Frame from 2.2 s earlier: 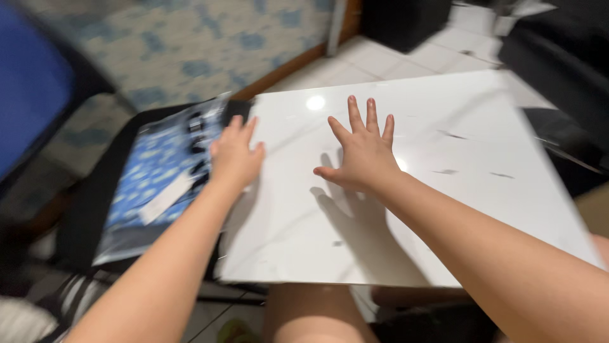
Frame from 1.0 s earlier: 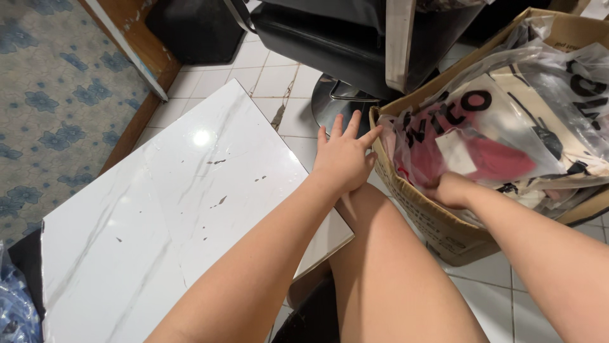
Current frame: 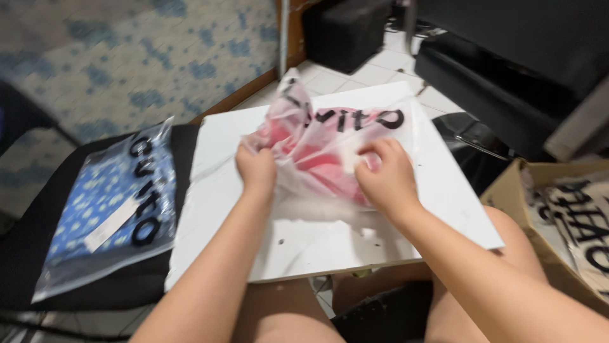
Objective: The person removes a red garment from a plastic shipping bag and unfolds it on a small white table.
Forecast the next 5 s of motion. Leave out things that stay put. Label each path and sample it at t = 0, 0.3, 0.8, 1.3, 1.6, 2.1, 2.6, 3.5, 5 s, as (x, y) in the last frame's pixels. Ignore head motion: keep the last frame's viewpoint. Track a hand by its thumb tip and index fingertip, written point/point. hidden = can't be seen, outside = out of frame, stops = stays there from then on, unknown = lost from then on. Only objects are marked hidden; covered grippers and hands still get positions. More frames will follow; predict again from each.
red garment with straps: (322, 157) (299, 161) (310, 146) (320, 182) (321, 185) (274, 152) (268, 140) (294, 154) (272, 119)
frosted Lovito plastic bag: (328, 148) (307, 152) (319, 140) (328, 176) (323, 178) (286, 151) (275, 136) (300, 155) (277, 118)
left hand: (265, 149)/(262, 135) (249, 186)/(238, 164) (265, 181)/(250, 163) (258, 232)/(240, 208) (278, 217)/(246, 178) (265, 164)/(249, 133) (259, 145)/(247, 143) (266, 194)/(243, 162) (263, 171)/(245, 142)
right hand: (360, 162)/(362, 154) (360, 178)/(369, 152) (378, 167)/(384, 140) (394, 198)/(397, 165) (365, 170)/(371, 146) (301, 156)/(313, 120) (290, 136)/(300, 121) (338, 178)/(341, 140) (317, 152)/(322, 120)

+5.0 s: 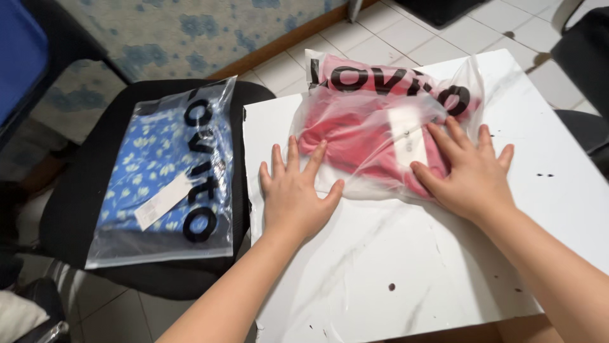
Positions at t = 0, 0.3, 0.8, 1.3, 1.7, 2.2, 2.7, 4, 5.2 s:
red garment with straps: (376, 129) (374, 121) (422, 159) (430, 208) (418, 210) (393, 214) (408, 230) (453, 212) (529, 256)
frosted Lovito plastic bag: (385, 129) (384, 121) (436, 160) (443, 211) (446, 215) (414, 215) (430, 230) (466, 239) (554, 271)
left hand: (339, 184)/(322, 139) (340, 176)/(324, 132) (366, 210)/(352, 166) (367, 233)/(350, 223) (550, 254)/(537, 203) (493, 252)/(493, 212) (506, 276)/(505, 227) (434, 288)/(420, 237) (438, 315)/(448, 334)
right hand: (412, 171)/(429, 126) (413, 169)/(433, 120) (450, 211)/(480, 160) (502, 246)/(511, 193) outside (606, 311)/(608, 309) outside (516, 309)/(507, 245) outside

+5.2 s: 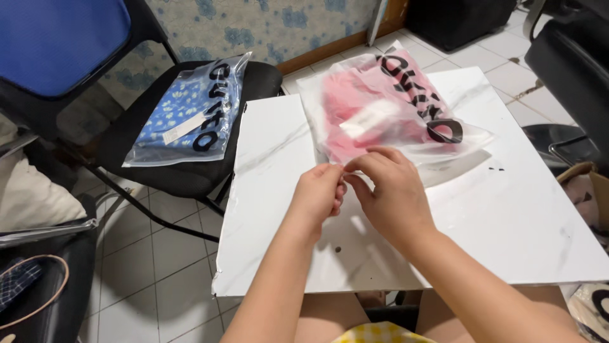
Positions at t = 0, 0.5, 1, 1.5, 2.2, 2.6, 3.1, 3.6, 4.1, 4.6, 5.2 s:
red garment with straps: (371, 110) (345, 119) (343, 121) (364, 120) (343, 123) (401, 115) (380, 137) (354, 139) (365, 126) (377, 137) (397, 145)
frosted Lovito plastic bag: (385, 119) (351, 137) (348, 132) (355, 126) (348, 120) (329, 122) (376, 142) (370, 149) (278, 125) (236, 78) (311, 139)
left hand: (337, 167)/(343, 179) (277, 178)/(267, 167) (355, 180)/(335, 166) (346, 131)/(351, 141) (306, 105)/(357, 103) (305, 121)/(307, 111) (339, 163)/(321, 140) (311, 117)/(316, 115) (206, 105)/(220, 98) (148, 94)/(169, 77) (251, 116)/(275, 102)
right hand: (350, 177)/(351, 171) (452, 148)/(452, 141) (418, 154)/(420, 147) (364, 165)/(368, 141) (369, 118)/(360, 111) (508, 114)/(503, 105) (431, 156)/(455, 140) (356, 157)/(358, 155) (403, 102)/(383, 98) (360, 161)/(379, 106) (354, 108)/(367, 98)

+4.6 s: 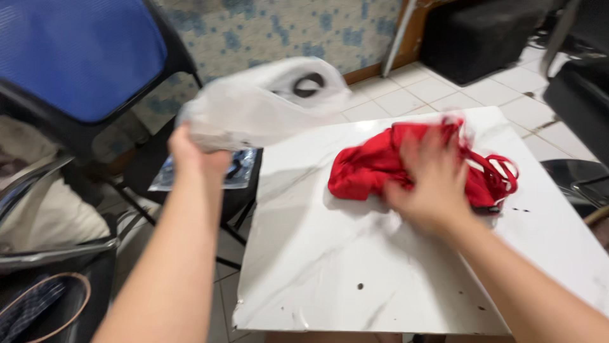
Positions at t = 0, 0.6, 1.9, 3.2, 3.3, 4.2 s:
red garment with straps: (404, 167) (426, 177) (426, 177) (396, 190) (402, 199) (415, 165)
frosted Lovito plastic bag: (266, 105) (339, 166) outside hidden hidden hidden
left hand: (186, 117)/(205, 102) (280, 141)/(303, 129) outside (349, 191)/(345, 179) (347, 182)/(355, 174) (378, 193)/(359, 168)
right hand: (386, 189)/(406, 137) (385, 139)/(394, 129) outside (484, 169)/(480, 170) (484, 163)/(482, 165) (433, 185)/(435, 158)

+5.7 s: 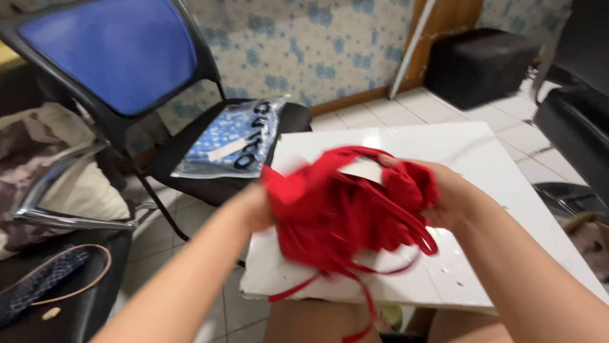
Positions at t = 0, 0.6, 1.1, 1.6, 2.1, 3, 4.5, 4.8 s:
red garment with straps: (343, 210) (343, 162) (354, 144) (357, 140) (347, 149) (358, 142) (399, 137) (393, 138)
left hand: (310, 175)/(325, 173) (303, 129)/(299, 128) (328, 175)/(321, 168) (331, 133)/(333, 127) (320, 170)/(320, 180) (342, 117)/(354, 117) (338, 144)/(338, 143) (369, 182)/(357, 152)
right hand: (386, 152)/(380, 173) (466, 127)/(465, 119) (375, 176)/(378, 160) (383, 170)/(389, 154) (376, 182)/(379, 168) (389, 144)/(355, 170) (405, 152)/(406, 152) (392, 142)/(395, 142)

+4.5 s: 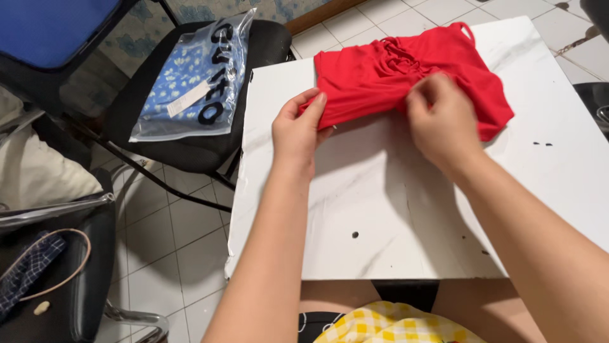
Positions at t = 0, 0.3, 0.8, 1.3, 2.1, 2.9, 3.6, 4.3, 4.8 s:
red garment with straps: (404, 81) (396, 88) (387, 85) (385, 114) (388, 127) (357, 108) (336, 88) (354, 76) (355, 124)
left hand: (319, 96)/(320, 92) (364, 143)/(346, 102) (346, 109)/(345, 98) (320, 116)/(319, 88) (362, 119)/(358, 95) (281, 30)/(332, 25) (202, 27)/(284, 16) outside (318, 103)/(325, 93)
right hand: (412, 98)/(413, 98) (394, 90)/(398, 88) (380, 113)/(383, 89) (396, 104)/(385, 88) (390, 102)/(380, 90) (402, 28)/(415, 10) (496, 9)/(463, 19) outside/(531, 19) (400, 82)/(390, 88)

